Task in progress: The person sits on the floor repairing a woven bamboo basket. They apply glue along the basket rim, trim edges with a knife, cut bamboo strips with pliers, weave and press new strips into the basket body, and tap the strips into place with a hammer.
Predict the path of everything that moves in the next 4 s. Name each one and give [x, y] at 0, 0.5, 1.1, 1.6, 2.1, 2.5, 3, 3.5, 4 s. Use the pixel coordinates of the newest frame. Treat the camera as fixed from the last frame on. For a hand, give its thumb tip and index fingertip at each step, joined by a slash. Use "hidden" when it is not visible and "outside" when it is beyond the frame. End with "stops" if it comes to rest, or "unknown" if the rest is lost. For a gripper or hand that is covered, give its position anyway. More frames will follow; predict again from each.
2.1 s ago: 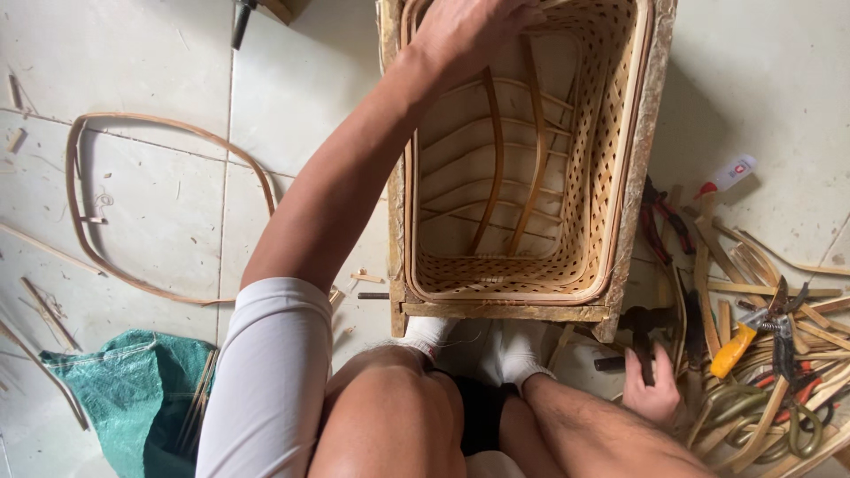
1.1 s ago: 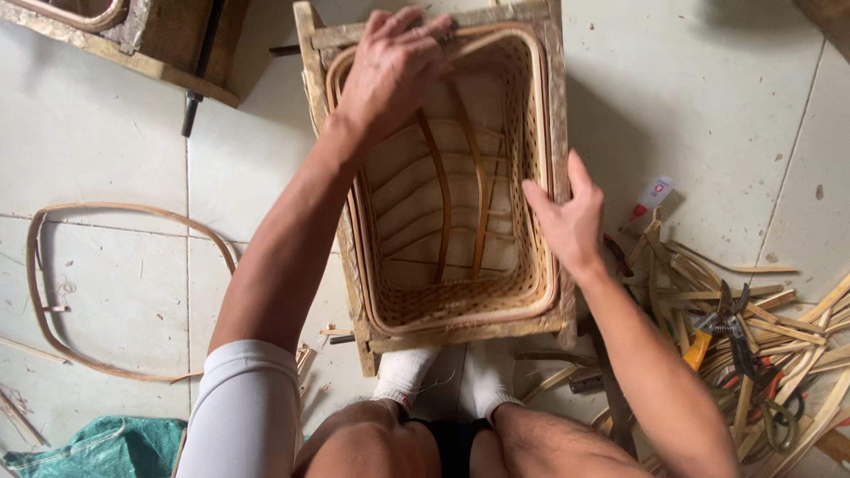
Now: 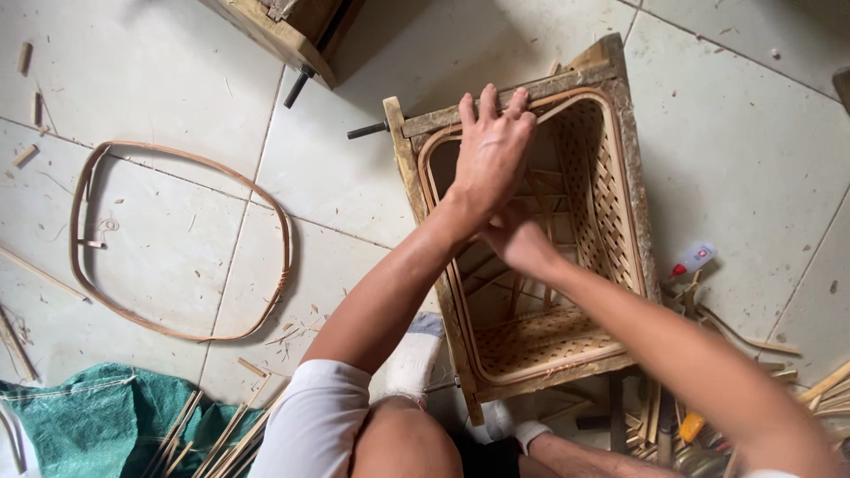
woven bamboo basket in wooden mold frame: [534, 239] [528, 233] [520, 237] [511, 240] [505, 231] [511, 230] [510, 225] [478, 193] [446, 196]
left hand: [510, 141]/[521, 121] [509, 148]/[514, 131] [492, 142]/[499, 130] [481, 141]/[480, 136] [482, 124]/[476, 97] [479, 121]/[482, 88] [480, 110]/[488, 88] [448, 81]/[459, 63] [410, 83]/[422, 63]
right hand: [472, 221]/[467, 215] [419, 152]/[468, 110] [437, 236]/[431, 221] [403, 249]/[399, 239] [439, 210]/[434, 203] [604, 190]/[565, 174] [597, 194]/[563, 176] [722, 260]/[728, 249] [627, 318]/[628, 315]

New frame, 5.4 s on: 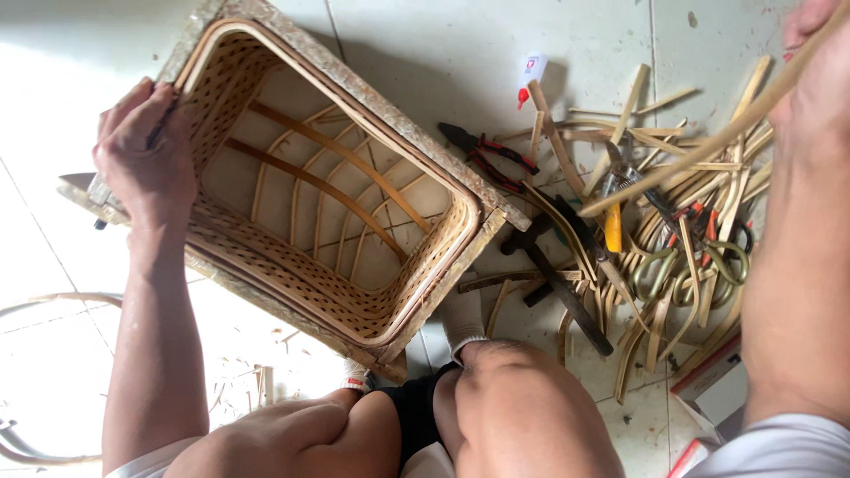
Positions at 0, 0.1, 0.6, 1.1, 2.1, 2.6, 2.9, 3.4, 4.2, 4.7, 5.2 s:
woven bamboo basket in wooden mold frame: [312, 186] [316, 183] [329, 189] [325, 192] [335, 203] [338, 198] [338, 191] [345, 188] [309, 225] [314, 212] [313, 212]
ball-peen hammer: [556, 281] [556, 281] [556, 281] [556, 281] [556, 281] [556, 281] [556, 281] [556, 281] [568, 255] [585, 239] [540, 220]
long curved bamboo strip: [737, 126] [674, 109] [392, 138] [403, 137] [383, 148] [388, 152] [407, 154] [223, 185] stops
left hand: [177, 113]/[168, 93] [185, 115]/[174, 90] [212, 129]/[197, 101] [219, 127]/[208, 106] [240, 124]/[214, 88] [228, 145]/[238, 88] [226, 132]/[234, 77] [213, 158]/[184, 161] [180, 305]/[153, 309] [191, 265]/[175, 287] [193, 265]/[154, 271]
right hand: outside/[780, 2] outside [290, 56]/[296, 77] [306, 58]/[311, 85] [276, 120]/[253, 101] [280, 126]/[262, 108] [302, 127]/[282, 98] [527, 234]/[537, 179] [565, 267]/[575, 250] [586, 255]/[583, 253] [544, 234]/[541, 226]

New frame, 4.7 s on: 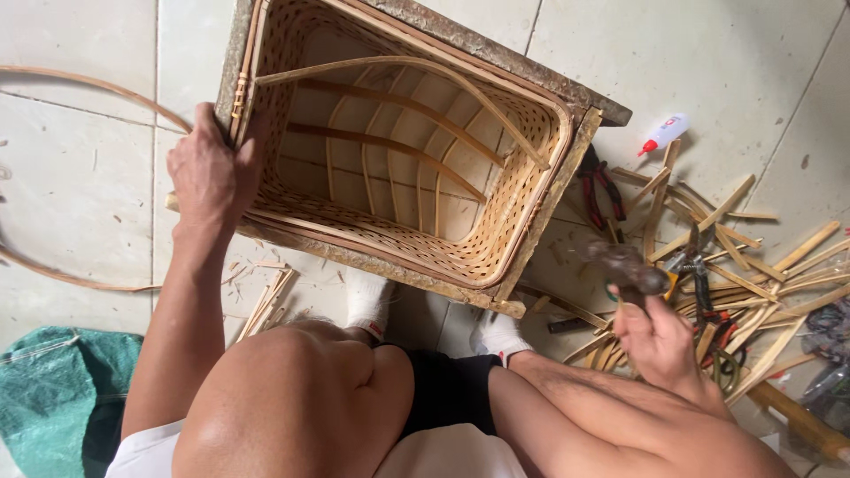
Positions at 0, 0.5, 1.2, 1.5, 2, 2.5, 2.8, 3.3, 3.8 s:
woven bamboo basket in wooden mold frame: [396, 139] [397, 138] [450, 138] [444, 138] [448, 138] [446, 139] [447, 141] [452, 134] [444, 144]
ball-peen hammer: [634, 292] [604, 255] [247, 95] [198, 82] [315, 151] [320, 200] [337, 103] [317, 173] [307, 247]
left hand: [256, 122]/[226, 135] [262, 124]/[215, 107] [311, 141]/[245, 82] [319, 140]/[247, 85] [324, 157]/[291, 140] [291, 143]/[264, 142] [308, 133]/[272, 114] [334, 122]/[295, 121] [305, 139]/[269, 101]
right hand: [623, 306]/[618, 302] [595, 270]/[594, 262] [364, 122]/[342, 75] [349, 114]/[329, 66] [416, 140]/[389, 154] [361, 152]/[323, 177] [388, 97]/[373, 112] [377, 194]/[376, 179] [362, 264]/[353, 229]

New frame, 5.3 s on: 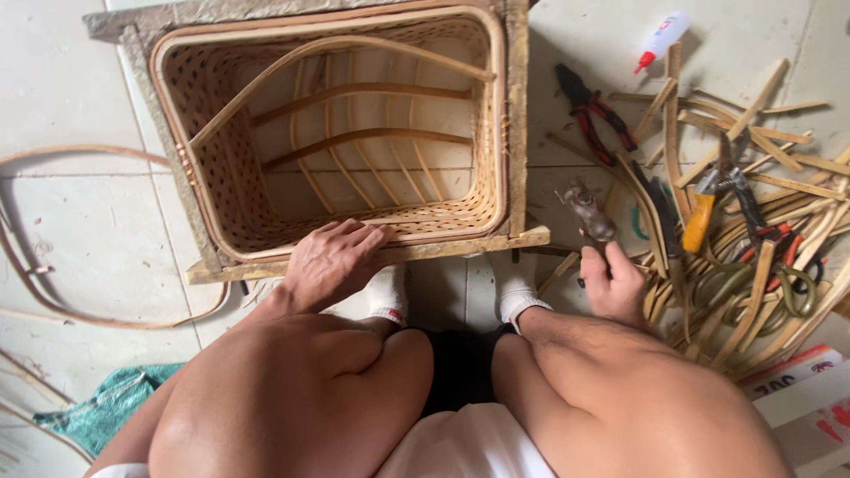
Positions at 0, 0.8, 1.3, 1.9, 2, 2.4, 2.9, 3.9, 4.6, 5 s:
woven bamboo basket in wooden mold frame: [339, 133] [281, 137] [295, 134] [410, 118] [397, 122] [393, 127] [403, 128] [414, 121] [371, 139] [322, 139]
ball-peen hammer: [596, 236] [568, 240] [586, 254] stops
long curved bamboo strip: hidden hidden hidden hidden hidden [362, 93] [373, 109] [400, 98] [358, 95] [358, 95]
left hand: [360, 256]/[384, 228] [173, 202]/[150, 181] [196, 194]/[187, 209] [266, 177]/[227, 161] [262, 181]/[222, 164] [264, 194]/[218, 176] [268, 192]/[220, 174] [292, 187]/[279, 152] [258, 193]/[211, 166] [386, 267]/[389, 205]
right hand: [586, 248]/[587, 240] [547, 254]/[558, 248] [586, 188]/[585, 170] [673, 5]/outside outside [265, 122]/[229, 96] [286, 141]/[260, 127] [328, 147]/[317, 145] [659, 123]/[664, 102] [714, 138]/[723, 121]

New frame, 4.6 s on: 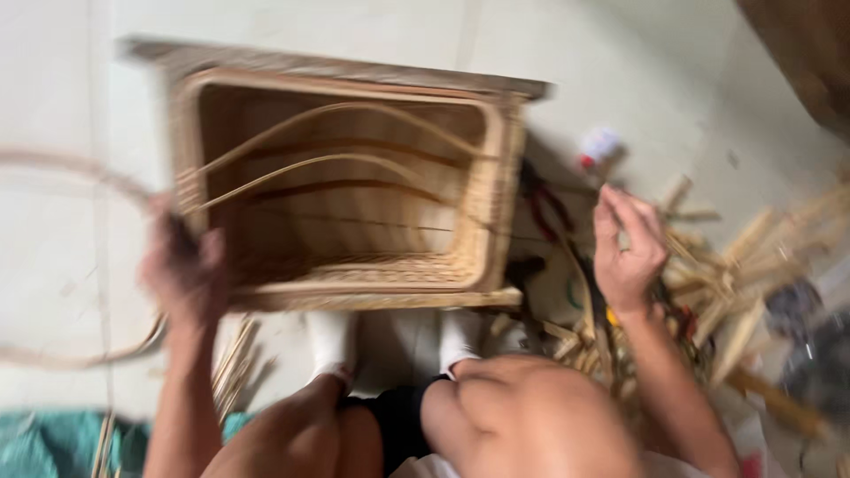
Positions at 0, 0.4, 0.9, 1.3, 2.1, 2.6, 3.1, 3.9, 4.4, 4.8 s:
woven bamboo basket in wooden mold frame: [343, 186] [297, 183] [318, 183] [346, 185] [371, 183] [371, 183] [359, 179] [347, 177] [269, 175] [285, 188]
ball-peen hammer: [527, 299] [527, 299] [527, 299] [527, 299] [567, 295] [589, 293] [531, 305] [564, 317] [547, 349] [547, 349]
left hand: [216, 225]/[168, 192] [341, 314]/[354, 253] [350, 311]/[365, 269] [403, 303]/[398, 284] [104, 448]/[87, 443] [341, 316]/[326, 288] [362, 295]/[365, 260] [226, 236]/[177, 207] [130, 259]/[117, 269] [179, 266]/[137, 255]
right hand: [598, 211]/[602, 195] [636, 224]/[644, 212] [594, 179]/[602, 173] [547, 253]/[550, 240] [524, 264]/[531, 258] [568, 299]/[575, 284] [535, 307]/[536, 281] [554, 314]/[570, 306] [530, 314]/[530, 309] [652, 179]/[662, 185]

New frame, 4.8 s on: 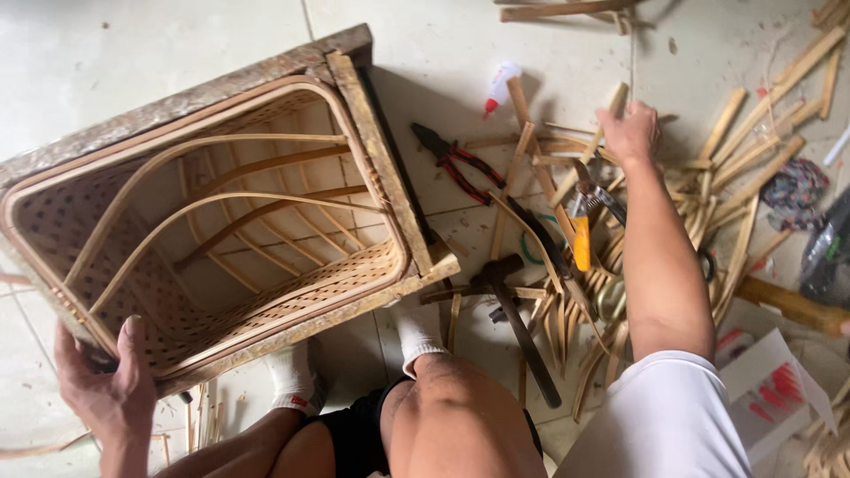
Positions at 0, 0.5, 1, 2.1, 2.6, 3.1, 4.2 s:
woven bamboo basket in wooden mold frame: [212, 228] [250, 220] [271, 227] [257, 225] [278, 228] [228, 235] [248, 222]
short curved bamboo strip: hidden [608, 168] [433, 167] [416, 171] [408, 176] [385, 200] [351, 163]
left hand: [134, 334]/[90, 335] [369, 320]/[359, 270] [407, 283]/[412, 269] [399, 287]/[404, 269] [328, 114]/[318, 56] [289, 119]/[306, 73] [329, 336]/[320, 285]
right hand: [604, 100]/[618, 102] [613, 81]/[622, 47] [422, 97]/[420, 53] [394, 110]/[387, 74] [363, 126]/[357, 91] [327, 152]/[322, 122] [366, 118]/[353, 65]

